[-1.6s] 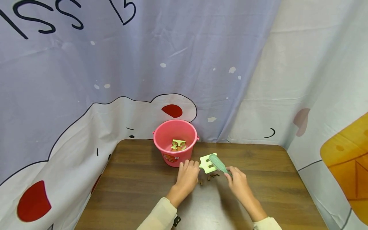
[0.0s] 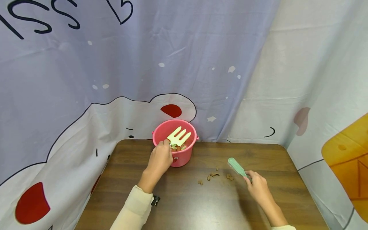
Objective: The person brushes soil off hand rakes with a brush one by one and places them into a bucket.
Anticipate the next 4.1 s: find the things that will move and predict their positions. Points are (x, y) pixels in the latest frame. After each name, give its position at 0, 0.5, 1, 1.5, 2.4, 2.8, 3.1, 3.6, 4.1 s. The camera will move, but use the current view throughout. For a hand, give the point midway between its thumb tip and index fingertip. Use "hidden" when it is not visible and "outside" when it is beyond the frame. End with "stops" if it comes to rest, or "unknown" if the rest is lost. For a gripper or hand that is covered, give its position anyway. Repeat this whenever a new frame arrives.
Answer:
mint green brush with white bristles: (239, 169) (240, 170) (241, 170) (242, 172) (244, 173) (243, 174) (246, 176) (249, 181) (247, 188)
left hand: (170, 148) (167, 146) (168, 146) (168, 143) (170, 145) (169, 145) (170, 143) (164, 149) (155, 162)
right hand: (244, 174) (244, 174) (245, 176) (246, 177) (248, 179) (248, 180) (249, 181) (252, 188) (250, 195)

